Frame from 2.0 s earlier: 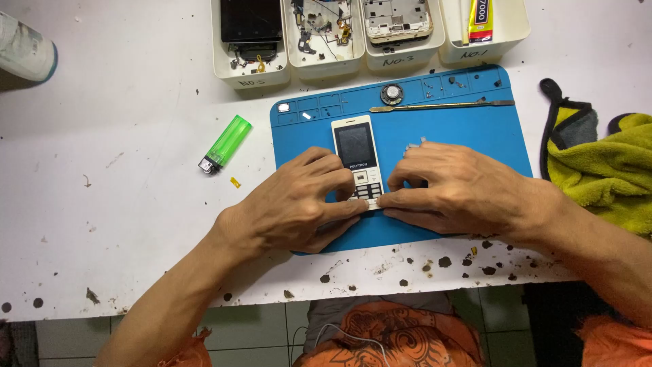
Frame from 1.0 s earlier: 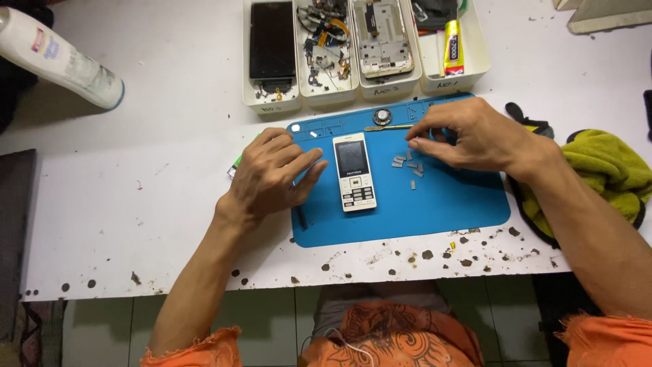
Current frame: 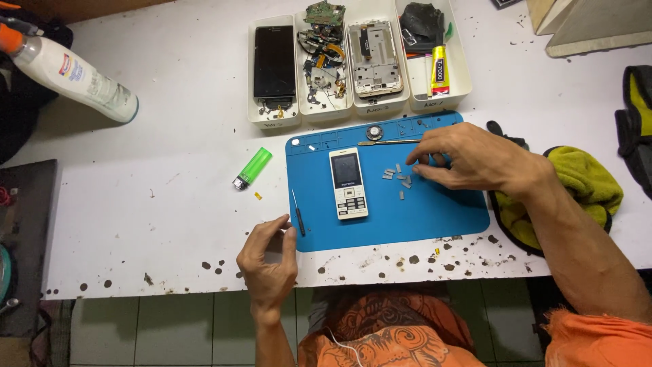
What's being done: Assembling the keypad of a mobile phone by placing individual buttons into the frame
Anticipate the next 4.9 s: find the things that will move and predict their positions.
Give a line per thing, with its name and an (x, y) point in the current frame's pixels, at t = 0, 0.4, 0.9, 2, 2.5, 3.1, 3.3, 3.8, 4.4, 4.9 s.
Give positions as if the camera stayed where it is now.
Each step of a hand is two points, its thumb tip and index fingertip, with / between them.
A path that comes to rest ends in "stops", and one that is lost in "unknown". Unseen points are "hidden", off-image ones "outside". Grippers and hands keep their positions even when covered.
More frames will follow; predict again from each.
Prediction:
small white keypad button: hidden hidden hidden (388, 157) (383, 166) (369, 183) (359, 194) (348, 196) (345, 202) (345, 204)
left hand: (292, 230)/(289, 218) (290, 224)/(288, 212) (291, 226)/(289, 215) (294, 229)/(293, 218) (287, 227)/(286, 217) (305, 228)/(303, 209) (315, 210)/(319, 194) (334, 214)/(332, 197) (338, 209)/(337, 199) (336, 213)/(336, 201)
right hand: (415, 173)/(405, 164) (419, 172)/(409, 165) (401, 171)/(394, 160) (395, 164)/(389, 157) (391, 169)/(385, 165) (372, 188)/(361, 180) (364, 200)/(359, 191) (353, 205)/(350, 191) (350, 208)/(344, 186) (360, 209)/(355, 197)

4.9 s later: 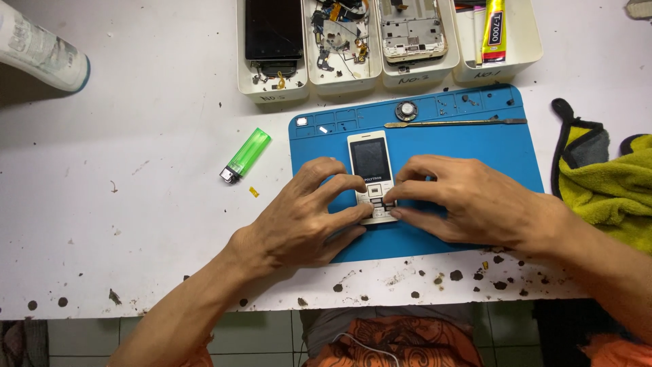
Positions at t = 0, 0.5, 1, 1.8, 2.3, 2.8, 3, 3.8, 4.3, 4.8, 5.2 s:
small white keypad button: hidden hidden hidden (427, 162) (425, 162) (435, 156) (432, 163) (418, 186) (404, 197) stops
left hand: (367, 223)/(367, 208) (368, 228)/(366, 212) (365, 222)/(360, 212) (360, 216)/(359, 197) (344, 184)/(345, 170) (345, 182)/(346, 171) (346, 183)/(347, 168) (391, 195)/(399, 183) (390, 199)/(396, 188) (399, 207)/(398, 196) (397, 205)/(398, 200)
right hand: (397, 216)/(391, 201) (393, 228)/(383, 213) (388, 235)/(380, 211) (459, 152)/(446, 131) (437, 170)/(419, 155) (447, 164)/(434, 150) (447, 171)/(429, 161) (430, 199)/(418, 176) (412, 204)/(403, 195) (409, 212)/(406, 192) (405, 213)/(403, 173)

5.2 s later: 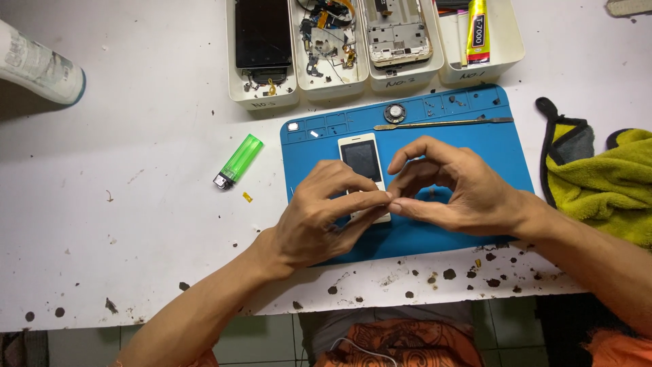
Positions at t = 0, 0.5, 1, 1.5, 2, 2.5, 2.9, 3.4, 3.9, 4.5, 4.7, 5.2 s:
small white keypad button: (390, 200) (381, 198) (369, 215) (356, 219) stops
left hand: (386, 205)/(386, 200) (383, 208)/(375, 196) (336, 201)/(338, 189) (342, 218)/(339, 216) (343, 221)/(342, 218) (346, 222)/(352, 217) (347, 224)/(350, 218) (351, 232)/(353, 218) (351, 234)/(355, 216) (311, 166)/(310, 161) (319, 161)/(322, 145) (324, 160)/(328, 146)
right hand: (395, 214)/(392, 174) (387, 214)/(384, 197) (374, 223)/(372, 214) (366, 223)/(362, 217) (372, 225)/(369, 216) (375, 230)/(362, 219) (378, 228)/(368, 214) (388, 226)/(383, 219) (383, 238)/(369, 217) (439, 161)/(422, 144) (432, 162)/(413, 148) (423, 169)/(409, 158)

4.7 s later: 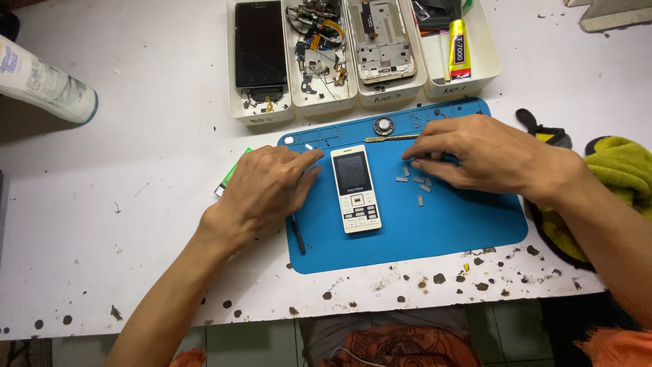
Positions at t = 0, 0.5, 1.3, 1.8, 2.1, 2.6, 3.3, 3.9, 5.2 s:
small white keypad button: (406, 171) (405, 171) (400, 182) (397, 189) (393, 194) (385, 190) (373, 209) (368, 216) (368, 206)
right hand: (420, 170)/(402, 158) (412, 177)/(399, 168) (409, 187)/(397, 175) (410, 192)/(397, 183) (403, 198)/(390, 195) (395, 185)/(380, 184) (376, 203)/(366, 206) (373, 209)/(363, 211) (377, 201)/(366, 204)

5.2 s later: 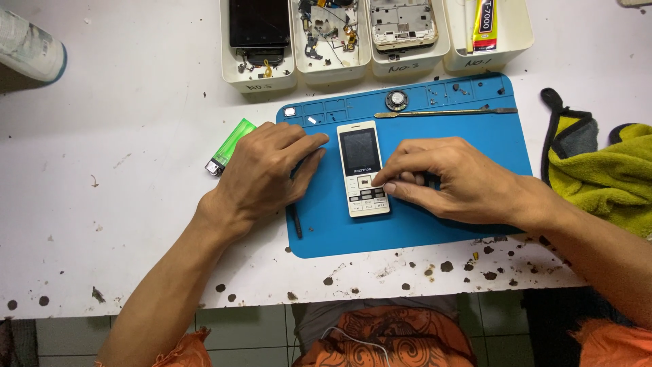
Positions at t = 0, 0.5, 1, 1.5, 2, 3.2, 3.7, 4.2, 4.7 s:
small white keypad button: (378, 189) (379, 197) stops
left hand: (319, 146)/(324, 142) (319, 146)/(324, 144) (319, 156)/(329, 148) (345, 224)/(366, 209) (349, 223)/(370, 210) (325, 217)/(321, 193) (320, 215)/(319, 195) (318, 210)/(318, 194) (316, 208)/(317, 192)
right hand: (388, 183)/(375, 187) (385, 211)/(376, 199) (395, 206)/(391, 195) (399, 222)/(380, 204) (399, 226)/(378, 205) (436, 154)/(424, 143) (428, 148)/(423, 140) (418, 168)/(402, 155) (416, 165)/(414, 155)

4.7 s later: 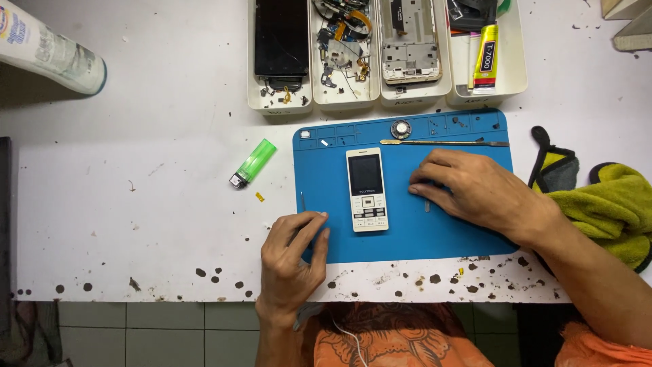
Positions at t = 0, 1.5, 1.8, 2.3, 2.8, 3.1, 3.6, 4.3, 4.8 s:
small white keypad button: (412, 190) (400, 199) (394, 205) (391, 206) (387, 208) (386, 207) (388, 204) (375, 213) (373, 215)
left hand: (324, 227)/(326, 214) (324, 226)/(326, 214) (325, 227)/(325, 215) (359, 235)/(353, 215) (358, 232)/(357, 218) stops
right hand: (413, 192)/(413, 183) (406, 209)/(402, 195) (400, 213)/(397, 202) (397, 208)/(391, 205) (390, 212)/(386, 203) (390, 211)/(386, 202) (394, 208)/(389, 199) (382, 219)/(380, 210) (384, 223)/(377, 210)

